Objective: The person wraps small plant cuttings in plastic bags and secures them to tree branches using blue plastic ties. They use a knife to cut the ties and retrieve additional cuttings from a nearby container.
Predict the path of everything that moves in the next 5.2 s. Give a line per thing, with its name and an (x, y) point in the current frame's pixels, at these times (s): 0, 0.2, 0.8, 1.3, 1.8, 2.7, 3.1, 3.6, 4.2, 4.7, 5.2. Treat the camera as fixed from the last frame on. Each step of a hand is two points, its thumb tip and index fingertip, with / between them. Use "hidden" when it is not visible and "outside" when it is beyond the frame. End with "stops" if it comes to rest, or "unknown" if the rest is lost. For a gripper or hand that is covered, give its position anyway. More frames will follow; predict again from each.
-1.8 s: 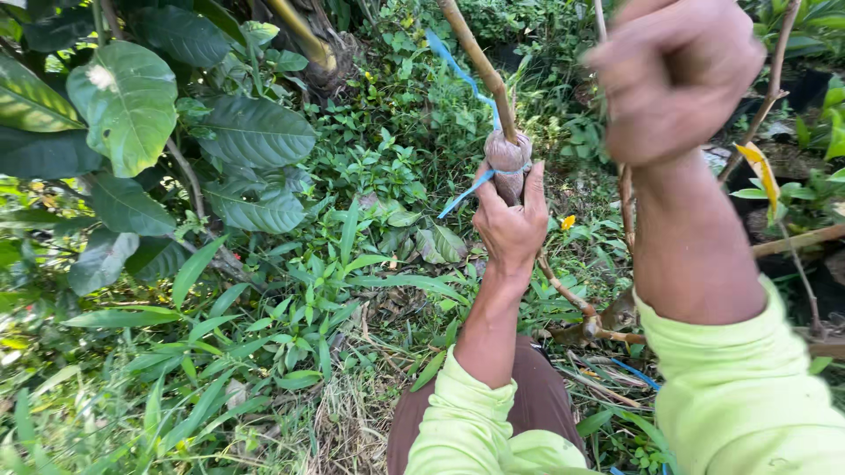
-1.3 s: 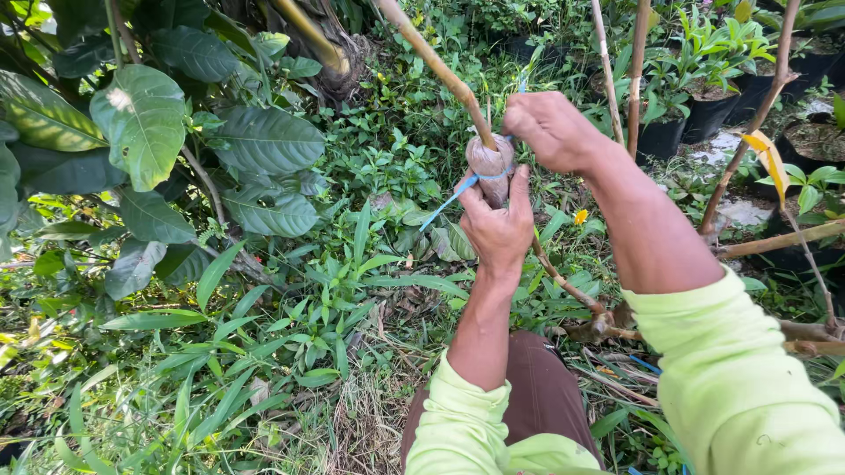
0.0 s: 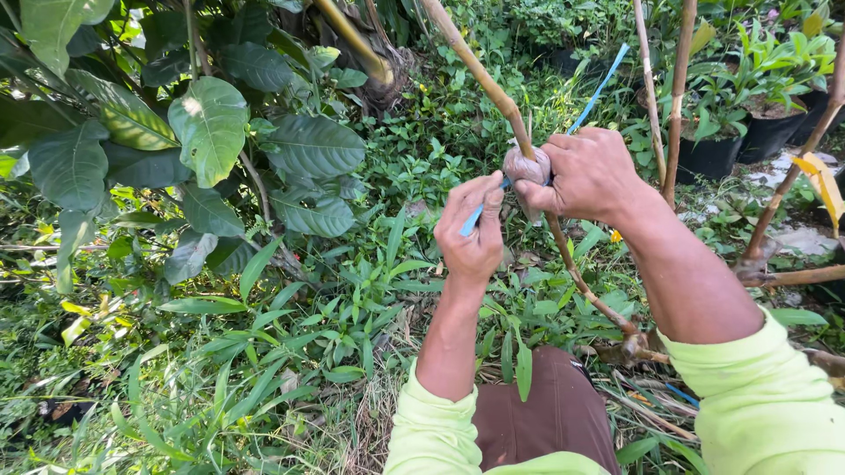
blue plastic tie: (507, 182) (500, 185) (505, 189) (517, 197) (484, 199) (545, 176) (534, 198) (519, 198) (508, 197) (505, 193) (527, 218)
left hand: (497, 194)/(496, 180) (476, 183)/(491, 178) (525, 218)/(486, 210) (527, 213)/(478, 219) (515, 214)/(468, 224) (510, 214)/(500, 215) (541, 216)/(518, 231) (513, 219)/(500, 226) (497, 220)/(490, 221) (494, 186)/(483, 205) (523, 214)/(523, 214)
right hand: (516, 191)/(556, 173) (514, 197)/(555, 176) (529, 203)/(571, 188) (537, 155)/(557, 179) (551, 140)/(563, 160) (569, 166)/(583, 193) (532, 258)/(534, 243) (525, 226)/(506, 234) (504, 204)/(495, 207) (524, 206)/(515, 212) (536, 231)/(538, 217)

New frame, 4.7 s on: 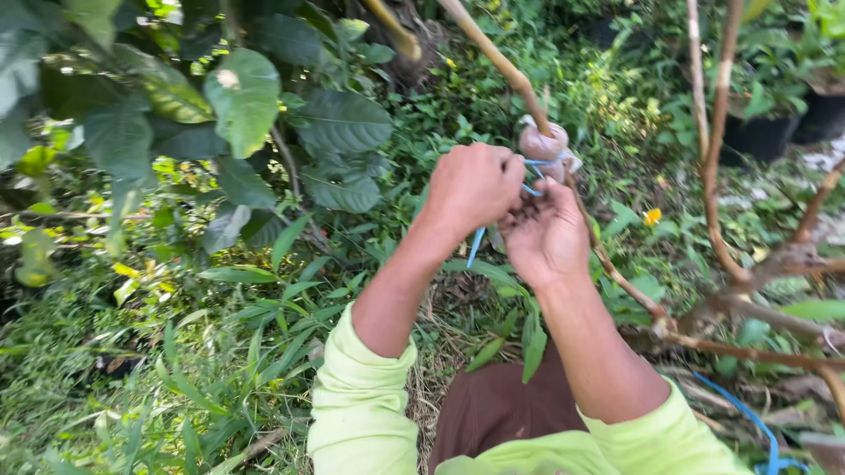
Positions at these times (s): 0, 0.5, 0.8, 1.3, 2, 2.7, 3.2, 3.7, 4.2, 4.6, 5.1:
blue plastic tie: (532, 168) (554, 193) (555, 166) (571, 150) (568, 173) (558, 170) (566, 169) (565, 166) (576, 163) (564, 180) (545, 176)
left hand: (521, 160)/(509, 180) (550, 190)/(550, 189) (556, 190)/(551, 184) (567, 180)/(569, 168) (547, 179)/(546, 173) (556, 188)/(507, 195) (528, 158)/(498, 188) (515, 159)/(485, 192) (530, 176)/(504, 200) (565, 198)/(573, 192) (548, 182)/(540, 171)
right hand: (551, 181)/(541, 188) (563, 207)/(566, 193) (570, 175)/(568, 164) (584, 151)/(589, 132) (593, 179)/(606, 181) (609, 154)/(611, 167) (604, 160)/(613, 153) (616, 149)/(626, 147) (617, 157)/(615, 154) (583, 218)/(589, 202) (557, 170)/(556, 162)

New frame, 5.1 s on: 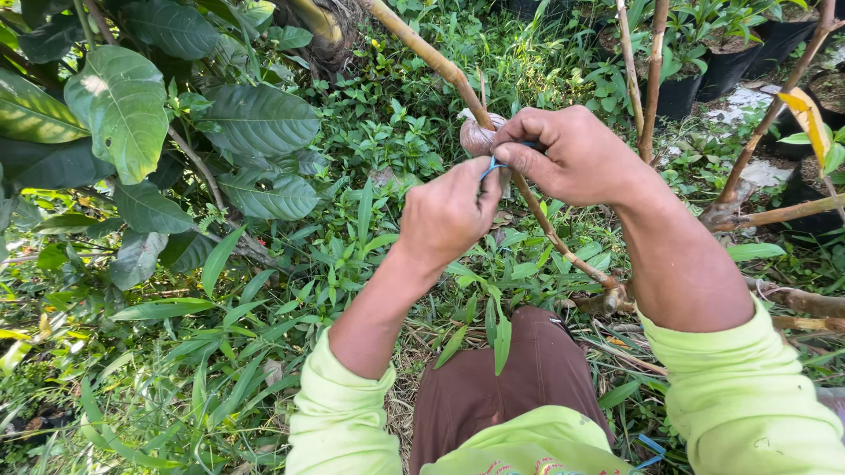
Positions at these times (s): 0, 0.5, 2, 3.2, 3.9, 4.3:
small plastic bag of soil: (481, 136) (481, 136) (710, 48) (360, 381) stops
blue plastic tie: (492, 165) (501, 153) (792, 42) (544, 419) hidden hidden
blue plastic tie: hidden hidden hidden (573, 267) (585, 237) (590, 226)
left hand: (496, 171)/(487, 161) (508, 175)/(512, 173) (296, 140)/(312, 148) (529, 427)/(537, 425) (491, 451)/(483, 438) (480, 429)/(472, 433)
right hand: (504, 156)/(502, 147) (515, 185)/(528, 151) (608, 48)/(621, 50) (550, 378)/(557, 379) (651, 403)/(661, 387) (596, 239)/(599, 245)

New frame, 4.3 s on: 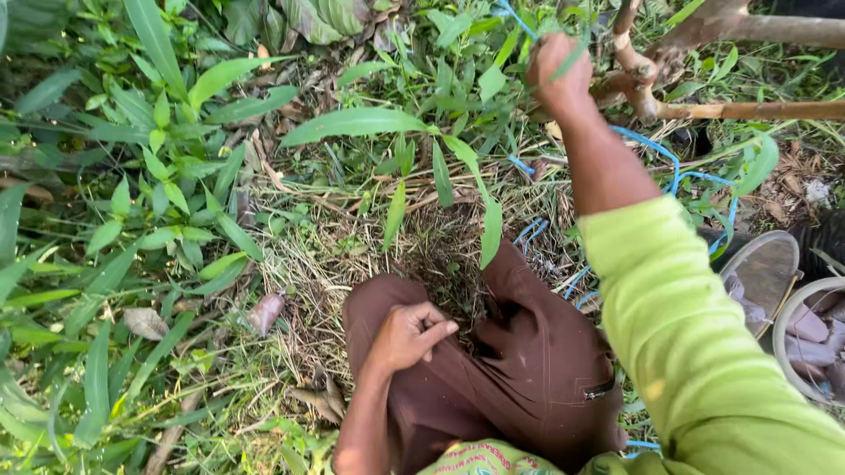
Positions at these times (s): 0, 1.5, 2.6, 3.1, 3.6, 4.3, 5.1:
small plastic bag of soil: (265, 313) (265, 313) (265, 313) (265, 313) (265, 313) (265, 313) (274, 293)
blue plastic tie: (520, 21) (609, 276) (599, 264) (521, 259) (455, 288) (492, 270) (455, 216)
thin blue plastic strip: hidden hidden hidden hidden hidden (302, 453) (213, 433)
left hand: (451, 327)/(442, 333) (592, 240)/(594, 229) (598, 282)/(591, 275) (530, 302)/(522, 285) (456, 321)/(446, 310) (298, 404)/(295, 399) (264, 297)/(248, 292)
right hand: (535, 40)/(539, 49) (610, 336)/(603, 326) (588, 285)/(592, 287) (532, 273)/(534, 274) (471, 295)/(473, 293) (619, 191)/(612, 198) (600, 227)/(609, 223)

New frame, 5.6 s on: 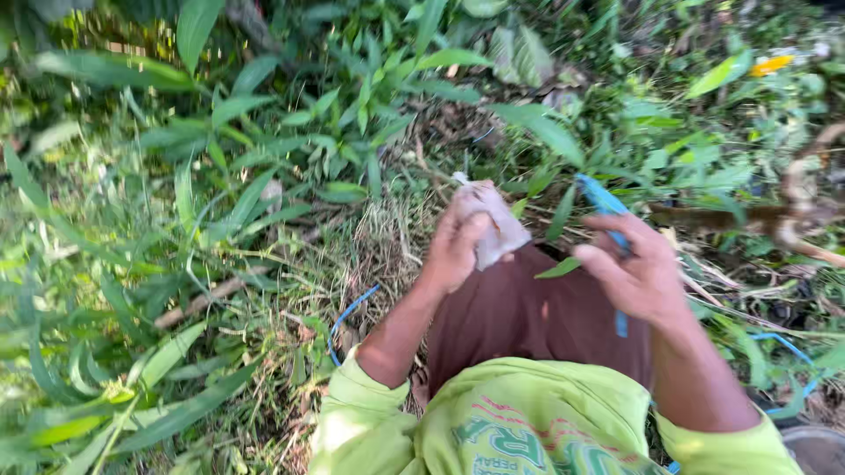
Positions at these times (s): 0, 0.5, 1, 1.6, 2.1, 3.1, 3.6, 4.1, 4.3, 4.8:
small plastic bag of soil: (491, 222) (602, 215) (689, 53) outside outside (809, 2) outside outside outside outside
blue plastic tie: (610, 218) (705, 186) outside outside outside outside outside outside outside outside
left hand: (478, 220)/(488, 200) (646, 228)/(649, 190) (796, 34)/(762, 8) outside outside outside outside outside outside outside
right hand: (580, 252)/(589, 224) (678, 216)/(681, 197) outside outside outside outside outside outside outside outside

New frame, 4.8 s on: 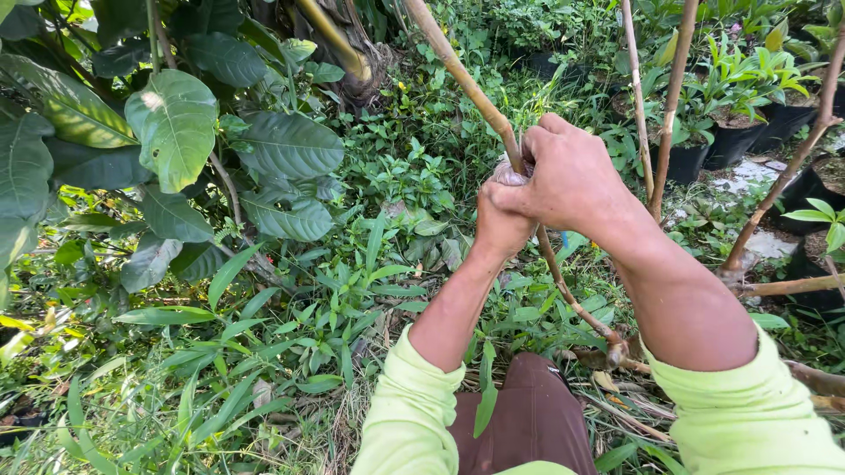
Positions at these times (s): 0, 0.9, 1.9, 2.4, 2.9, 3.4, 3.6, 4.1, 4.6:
small plastic bag of soil: (508, 173) (516, 188) (520, 179) (516, 185) (517, 186) (510, 180) (507, 180) (506, 179) (510, 169)
blue plastic tie: (564, 239) (560, 130) (542, 129) (530, 117) (477, 206) (474, 195) (538, 168) (538, 185) (458, 204)
left hand: (551, 193)/(547, 189) (555, 188)/(537, 190) (553, 198)/(544, 183) (551, 180)/(544, 184) (551, 184)/(517, 153) (542, 179)/(502, 177) (542, 179)/(503, 175) (538, 176)/(492, 173) (542, 174)/(502, 176)
right hand: (491, 194)/(535, 169) (586, 116)/(583, 85) (507, 210)/(547, 178) (561, 109)/(559, 76) (487, 154)/(479, 154) (538, 167)/(532, 156) (561, 172)/(561, 156) (574, 218)/(593, 206) (505, 235)/(502, 213)

